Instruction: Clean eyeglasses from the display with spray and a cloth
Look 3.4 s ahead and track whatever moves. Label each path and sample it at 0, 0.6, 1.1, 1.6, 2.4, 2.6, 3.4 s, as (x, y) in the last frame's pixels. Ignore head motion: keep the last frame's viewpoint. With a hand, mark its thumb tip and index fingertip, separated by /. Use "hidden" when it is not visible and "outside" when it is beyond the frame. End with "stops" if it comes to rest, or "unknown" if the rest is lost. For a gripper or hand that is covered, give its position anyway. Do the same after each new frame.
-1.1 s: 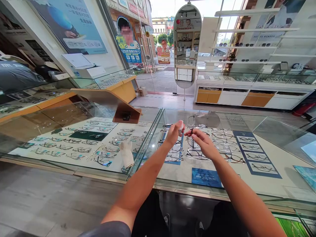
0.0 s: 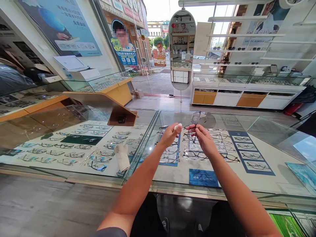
small white spray bottle: (177, 128) (137, 123) stops
beige cleaning cloth: (122, 157) (122, 157) (122, 157) (122, 157) (122, 158) (122, 160) (177, 127)
left hand: (181, 126)/(179, 132) (142, 126)/(140, 123) (137, 125)/(129, 120) (130, 166)/(123, 163) (120, 168)/(120, 172) (118, 168)/(118, 172) (173, 117)/(169, 121)

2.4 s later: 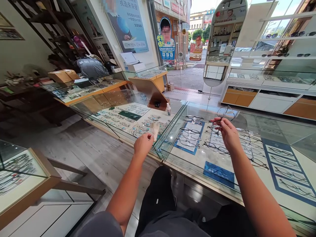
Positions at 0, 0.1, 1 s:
beige cleaning cloth: (155, 130) (155, 132) (203, 115)
left hand: (153, 137)/(153, 139) (152, 136)/(151, 139) (202, 104)/(197, 108)

